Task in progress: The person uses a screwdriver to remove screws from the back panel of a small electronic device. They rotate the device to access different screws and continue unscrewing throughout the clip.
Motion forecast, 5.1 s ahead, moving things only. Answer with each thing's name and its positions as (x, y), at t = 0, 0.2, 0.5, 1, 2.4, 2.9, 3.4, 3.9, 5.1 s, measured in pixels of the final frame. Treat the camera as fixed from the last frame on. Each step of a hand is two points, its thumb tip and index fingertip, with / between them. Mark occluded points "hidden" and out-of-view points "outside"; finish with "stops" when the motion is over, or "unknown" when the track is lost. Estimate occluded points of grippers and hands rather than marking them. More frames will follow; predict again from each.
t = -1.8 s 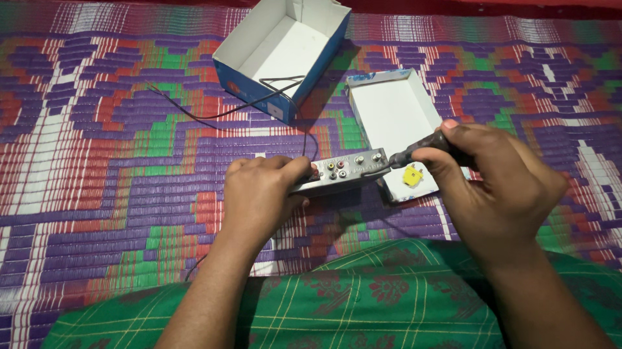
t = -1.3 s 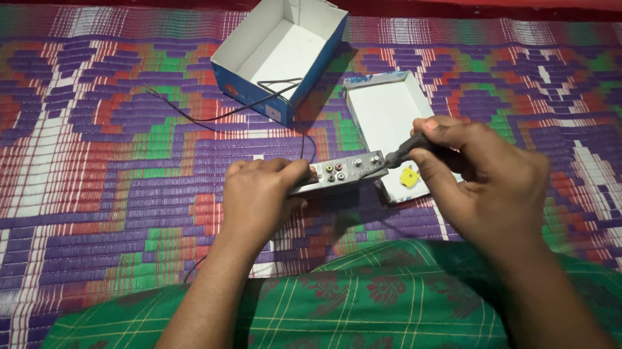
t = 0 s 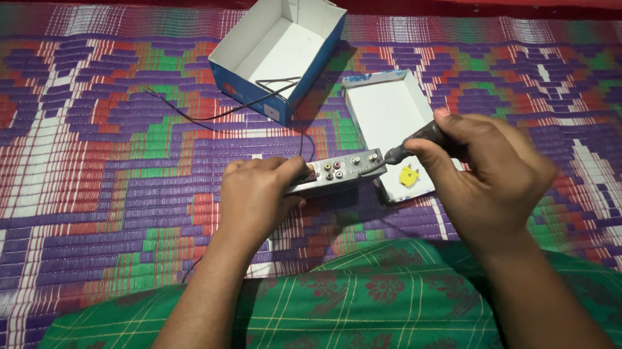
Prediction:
black-handled screwdriver: (408, 147) (406, 147) (405, 147) (400, 147) (398, 163) (402, 150) (395, 142) (392, 140) (409, 147)
right hand: (408, 138)/(439, 112) (406, 140)/(437, 114) (406, 138)/(436, 115) (399, 143)/(425, 118) (399, 167)/(409, 156) (406, 148)/(427, 129) (397, 138)/(418, 114) (379, 141)/(417, 104) (399, 144)/(433, 109)

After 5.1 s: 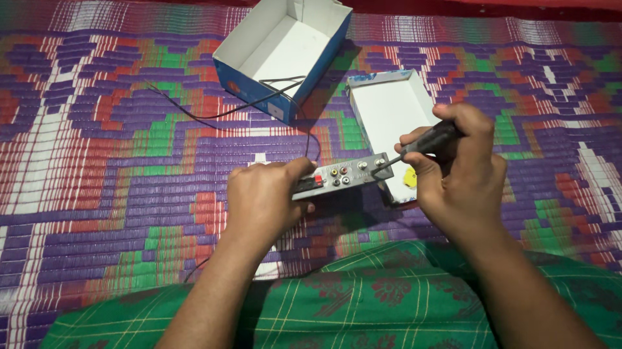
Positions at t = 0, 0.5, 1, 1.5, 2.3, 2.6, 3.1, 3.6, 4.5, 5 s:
black-handled screwdriver: (416, 147) (409, 150) (406, 148) (405, 153) (407, 157) (408, 153) (408, 161) (417, 150) (412, 157) (411, 153)
right hand: (405, 145)/(442, 109) (397, 148)/(432, 113) (396, 147)/(429, 108) (388, 158)/(426, 131) (443, 153)/(423, 130) (407, 148)/(428, 121) (419, 146)/(417, 121) (429, 141)/(460, 130) (405, 154)/(441, 142) (401, 148)/(435, 144)

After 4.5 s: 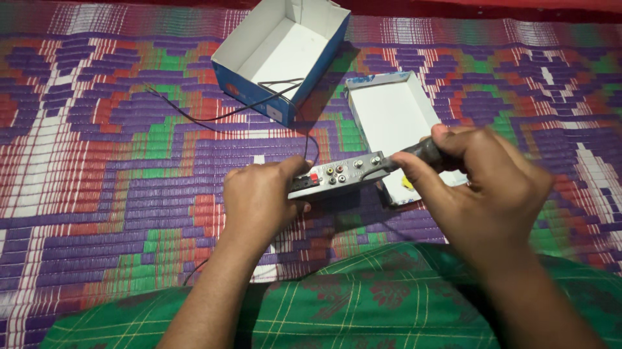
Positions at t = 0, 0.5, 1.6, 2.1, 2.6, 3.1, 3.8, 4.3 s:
black-handled screwdriver: (408, 158) (407, 154) (403, 150) (403, 155) (416, 153) (412, 154) (397, 170) (412, 156)
right hand: (401, 155)/(436, 143) (397, 149)/(431, 145) (398, 150)/(427, 134) (407, 162)/(421, 138) (429, 150)/(448, 125) (424, 149)/(441, 124) (396, 182)/(404, 158) (423, 163)/(431, 134)

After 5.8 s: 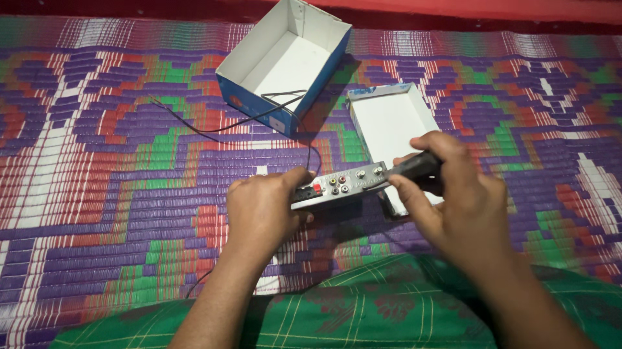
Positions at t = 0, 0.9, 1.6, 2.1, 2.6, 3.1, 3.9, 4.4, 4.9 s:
black-handled screwdriver: (401, 171) (390, 185) (413, 165) (406, 165) (407, 171) (408, 173) (415, 168) (420, 169) (418, 164)
right hand: (392, 176)/(418, 137) (399, 202)/(386, 171) (408, 169)/(435, 132) (397, 170)/(418, 134) (401, 182)/(421, 153) (419, 189)/(398, 178) (403, 173)/(433, 166) (444, 176)/(406, 164) (439, 170)/(397, 160)

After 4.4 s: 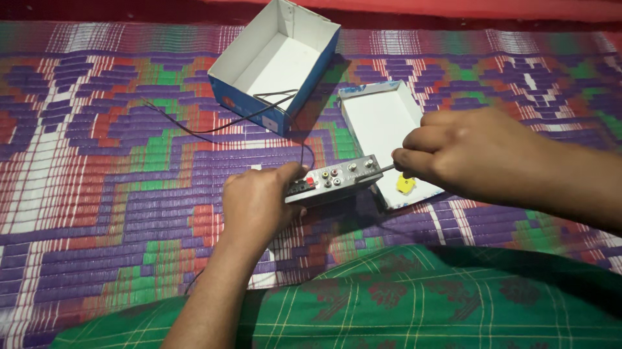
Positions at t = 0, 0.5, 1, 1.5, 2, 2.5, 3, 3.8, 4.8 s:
gray set-top box with RCA ports: (310, 184) (311, 184) (299, 181) (280, 186) (287, 189) stops
black-handled screwdriver: (410, 160) (408, 155) (399, 148) (377, 192) (384, 193) (382, 194) (382, 193) (382, 194) (373, 199)
left hand: (303, 211)/(301, 173) (302, 212)/(302, 172) (286, 192)/(293, 165) (273, 198)/(277, 164) (274, 212)/(284, 171) (275, 209)/(284, 169) (271, 208)/(284, 168) (277, 212)/(284, 172) (276, 210)/(287, 173)
right hand: (433, 165)/(397, 156) (428, 160)/(387, 152) (396, 159)/(403, 148) (378, 194)/(371, 184) (383, 208)/(380, 186) (380, 205)/(377, 186) (378, 205)/(376, 187) (378, 208)/(375, 189) (374, 213)/(376, 206)

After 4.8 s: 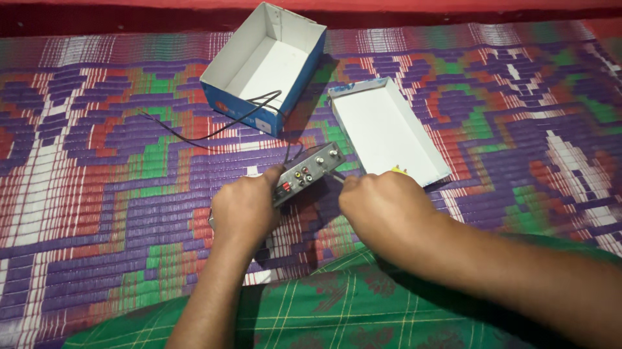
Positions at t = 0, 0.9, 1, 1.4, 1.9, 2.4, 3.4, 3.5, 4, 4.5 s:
black-handled screwdriver: (363, 191) (371, 196) (372, 196) (376, 198) (369, 201) (371, 193) (367, 190) (368, 191) (367, 190) (370, 194)
right hand: (364, 205)/(366, 198) (353, 193)/(365, 200) (359, 193)/(365, 208) (369, 189)/(369, 201) (363, 214)/(359, 191) (367, 203)/(363, 190) (382, 208)/(361, 185) (381, 206)/(361, 184) (368, 205)/(367, 198) (363, 193)/(361, 194)

